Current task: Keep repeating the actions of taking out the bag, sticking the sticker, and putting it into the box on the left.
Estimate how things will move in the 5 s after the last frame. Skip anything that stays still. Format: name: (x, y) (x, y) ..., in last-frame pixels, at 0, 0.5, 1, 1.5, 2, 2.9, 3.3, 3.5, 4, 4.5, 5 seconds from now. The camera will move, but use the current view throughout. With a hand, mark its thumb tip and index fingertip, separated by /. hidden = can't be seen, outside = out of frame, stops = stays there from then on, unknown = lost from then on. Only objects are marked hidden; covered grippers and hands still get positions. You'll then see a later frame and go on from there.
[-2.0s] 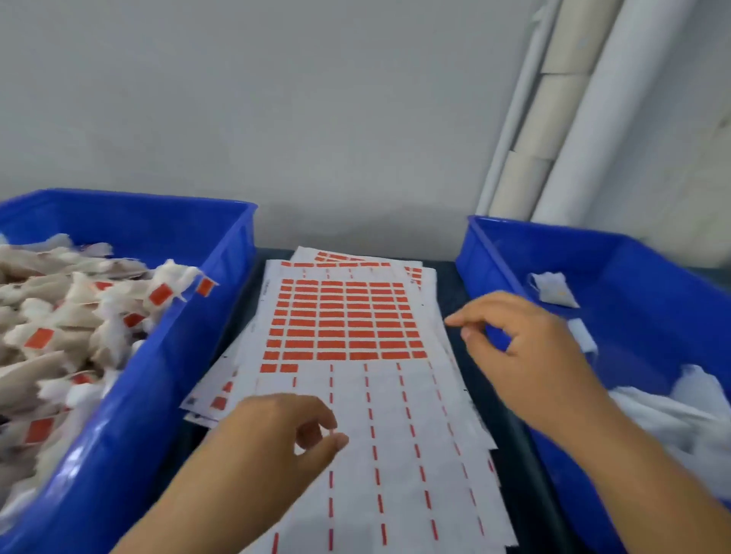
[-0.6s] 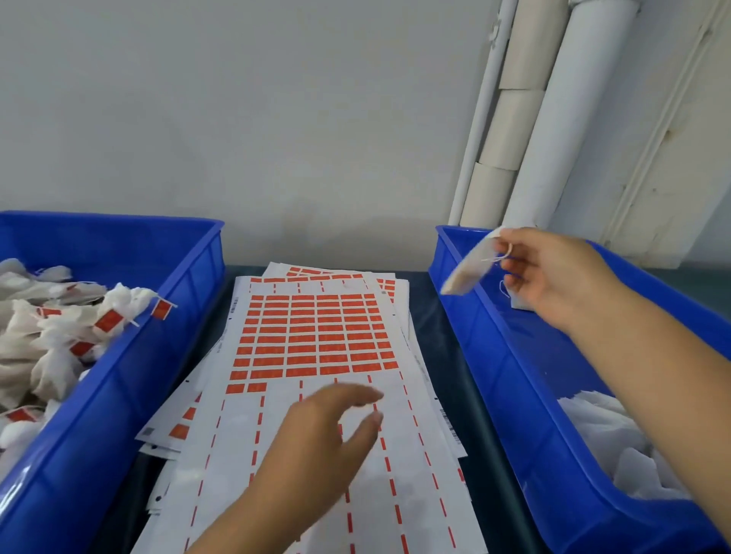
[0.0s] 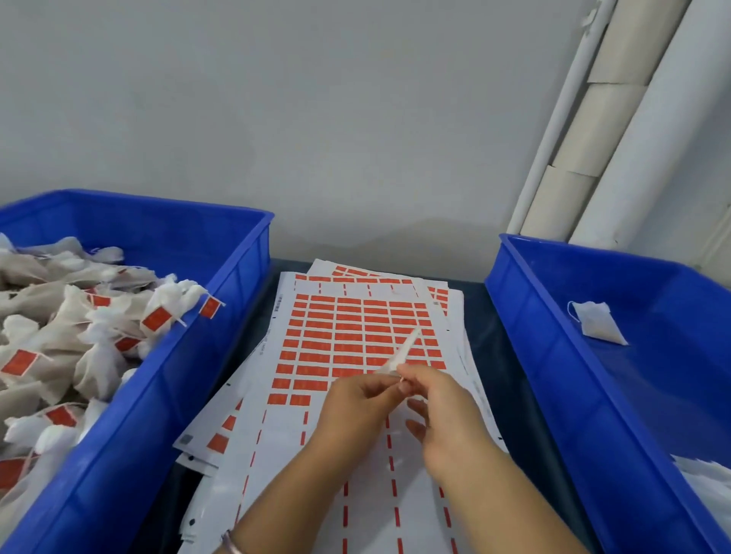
white drawstring tea bag: (402, 352) (401, 369) (396, 401) (406, 403) (425, 399) (409, 419) (405, 404) (404, 405) (406, 404) (413, 397) (402, 407)
left hand: (412, 376)/(423, 385) (385, 376)/(390, 401) (381, 395)/(395, 411) (353, 363)/(361, 384) (355, 357)/(356, 366) (398, 392)/(408, 397) (382, 375)/(391, 379) (379, 374)/(391, 383) (376, 386)/(389, 392) (398, 390)/(392, 389) (385, 378)/(387, 381)
right hand: (398, 360)/(402, 359) (378, 387)/(364, 371) (400, 382)/(407, 372) (373, 399)/(379, 386) (408, 378)/(399, 367) (383, 413)/(381, 403) (380, 400)/(394, 367) (381, 401)/(388, 375) (378, 400)/(380, 377) (392, 377)/(401, 384) (388, 381)/(388, 387)

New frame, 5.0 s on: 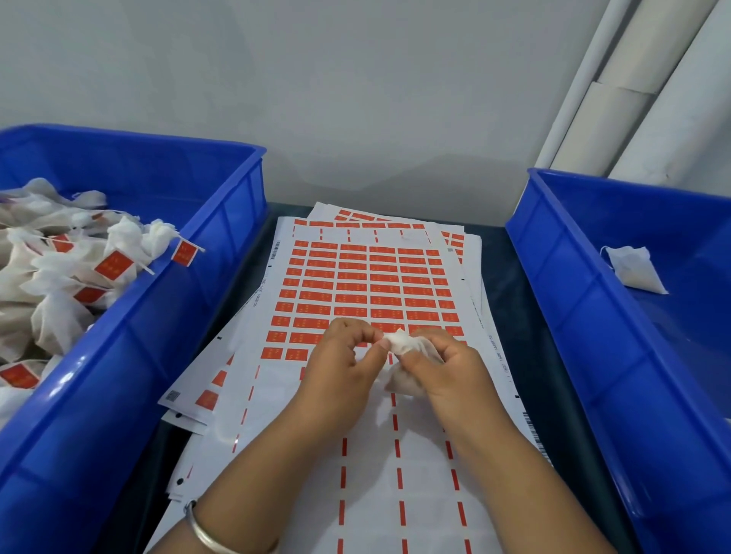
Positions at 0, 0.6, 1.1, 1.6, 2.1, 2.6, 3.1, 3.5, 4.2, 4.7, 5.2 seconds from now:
white drawstring tea bag: (409, 363) (417, 370) (417, 371) (404, 405) (386, 411) (378, 422) (373, 423) (372, 422) (372, 423) (374, 419) (383, 417)
red and white sticker: (284, 354) (284, 354) (284, 354) (284, 354) (284, 354) (284, 354) (296, 361) (300, 368) (280, 343) (290, 360) (273, 293)
left hand: (390, 331)/(392, 334) (396, 338)/(391, 330) (394, 341)/(389, 350) (344, 311)/(344, 306) (371, 317)/(371, 316) (317, 361)/(299, 324) (312, 364)/(299, 341) (313, 358)/(301, 345) (294, 346)/(291, 337) (301, 348)/(297, 339) (256, 273)/(268, 276)
right hand: (394, 335)/(393, 341) (404, 343)/(390, 332) (397, 341)/(395, 330) (369, 380)/(361, 352) (391, 347)/(372, 349) (385, 366)/(373, 356) (379, 369)/(367, 356) (381, 369)/(369, 358) (382, 369)/(370, 357) (395, 356)/(383, 347) (409, 343)/(398, 331)

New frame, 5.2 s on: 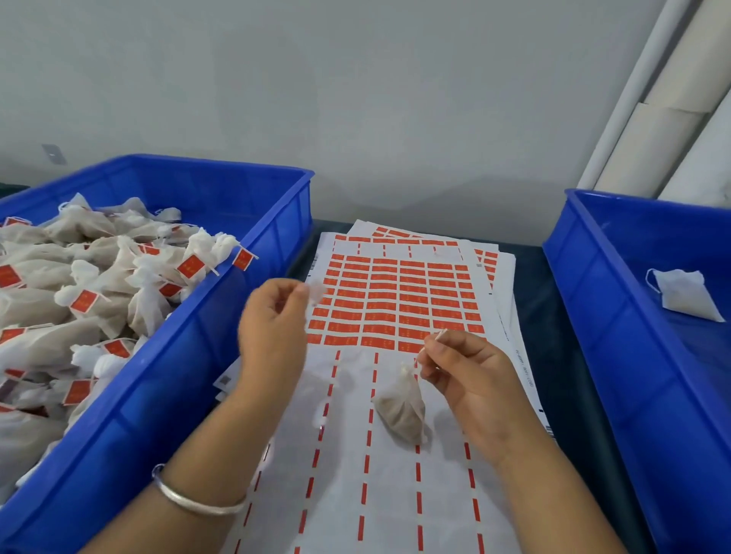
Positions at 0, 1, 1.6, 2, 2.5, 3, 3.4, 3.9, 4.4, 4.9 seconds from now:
white drawstring tea bag: (401, 410) (400, 414) (397, 414) (398, 421) (397, 416) (398, 415) (399, 416) (386, 392) (85, 290) (4, 417)
red and white sticker: (312, 292) (425, 343) (432, 351) (443, 352) (432, 354) (427, 358) (430, 352) (416, 358) (80, 287) (45, 403)
left hand: (299, 279)/(308, 281) (405, 326)/(415, 332) (417, 330)/(425, 339) (445, 351)/(446, 351) (426, 331)/(422, 332) (428, 338)/(432, 344) (429, 338)/(425, 345) (399, 346)/(399, 355) (51, 218)/(49, 221) outside/(6, 354)
right hand: (428, 345)/(418, 334) (439, 334)/(437, 335) (440, 333)/(440, 333) (446, 331)/(443, 326) (444, 334)/(434, 329) (427, 343)/(440, 311) (431, 339)/(447, 312) (431, 345)/(430, 318) (392, 388)/(385, 370) (395, 391)/(387, 379)

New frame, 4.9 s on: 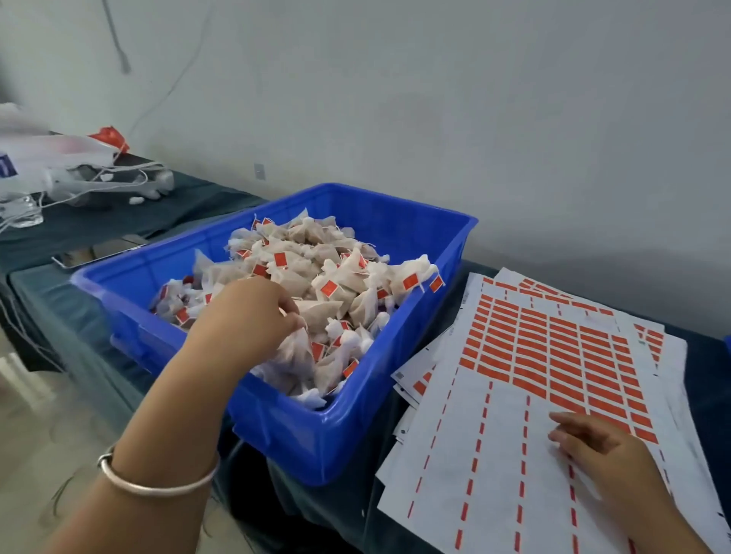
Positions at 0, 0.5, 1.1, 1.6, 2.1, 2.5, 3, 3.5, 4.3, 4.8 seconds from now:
white drawstring tea bag: hidden hidden outside outside outside (659, 444) (597, 425) (584, 420) (623, 422) (598, 423)
left hand: (300, 313)/(299, 312) (573, 410)/(580, 416) (632, 502)/(620, 460) (626, 498)/(613, 457) (665, 454)/(642, 404) (615, 393)/(622, 392) (564, 389)/(563, 395) (524, 357)/(530, 349) (524, 364)/(524, 365) (584, 416)/(585, 419)
right hand: (552, 434)/(545, 421) (587, 419)/(575, 411) outside outside outside (665, 399)/(645, 404) (580, 391)/(571, 396) (565, 389)/(579, 391) (614, 391)/(588, 394) (563, 407)/(566, 413)

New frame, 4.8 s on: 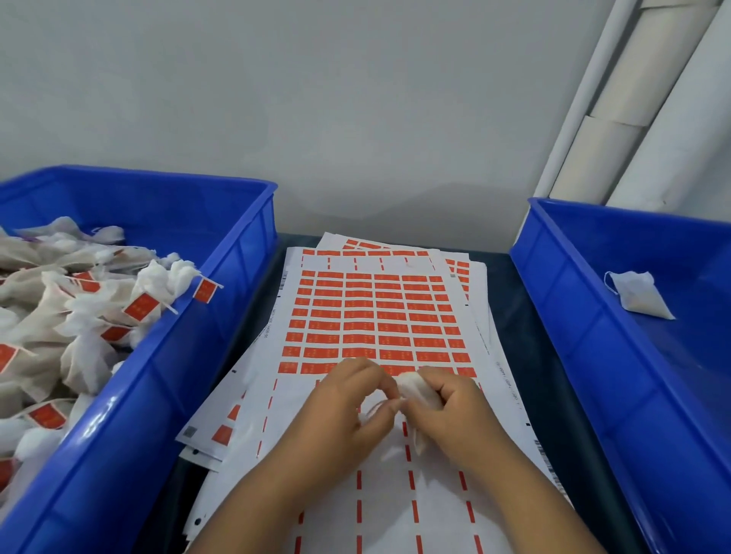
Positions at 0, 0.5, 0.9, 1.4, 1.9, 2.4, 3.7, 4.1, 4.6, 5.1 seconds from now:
white drawstring tea bag: (419, 400) (403, 419) (401, 408) (398, 404) (396, 403) (401, 400) (413, 403) (403, 415) (394, 446) (485, 417)
left hand: (407, 396)/(405, 405) (380, 369)/(386, 379) (377, 370)/(385, 381) (373, 373)/(380, 381) (373, 379)/(380, 391) (396, 381)/(389, 382) (389, 385)/(383, 395) (351, 356)/(350, 359) (353, 359)/(356, 354) (457, 315)/(456, 289)
right hand: (389, 388)/(394, 393) (376, 407)/(376, 414) (379, 392)/(381, 380) (383, 382)/(384, 381) (386, 380)/(386, 380) (390, 373)/(385, 372) (393, 368)/(387, 372) (377, 390)/(384, 359) (383, 391)/(363, 377) (474, 338)/(470, 345)

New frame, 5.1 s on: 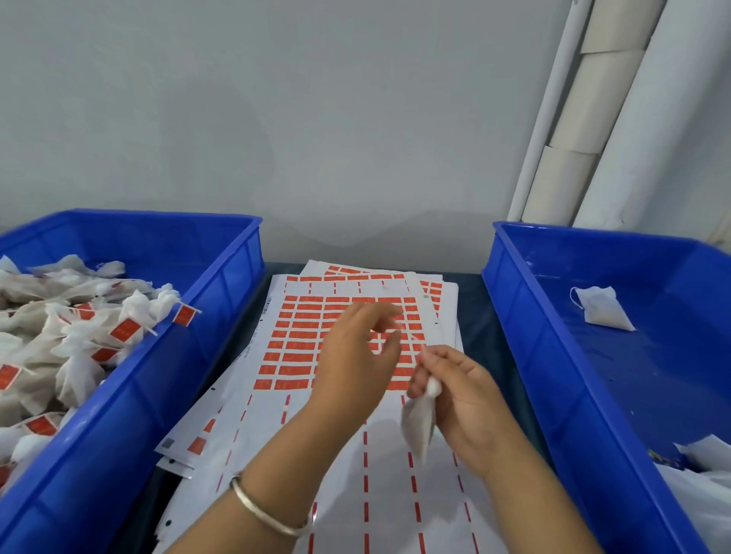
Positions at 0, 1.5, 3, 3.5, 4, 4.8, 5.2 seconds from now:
white drawstring tea bag: (419, 419) (483, 463) (483, 467) (484, 467) (483, 467) (505, 465) (451, 447)
red and white sticker: (412, 388) (412, 388) (421, 399) (415, 398) (420, 398) (385, 386) (373, 372)
sheet of red stickers: (343, 400) (331, 425) (331, 418) (331, 423) (331, 420) (328, 426) (328, 426)
left hand: (404, 330)/(401, 307) (411, 404)/(409, 376) (428, 407)/(425, 387) (428, 401)/(420, 385) (425, 401)/(422, 386) (374, 370)/(381, 378) (361, 361)/(371, 368)
right hand: (416, 350)/(408, 356) (463, 400)/(463, 410) (427, 404)/(422, 395) (428, 400)/(425, 391) (426, 396)/(428, 384) (481, 396)/(455, 387) (448, 385)/(436, 359)

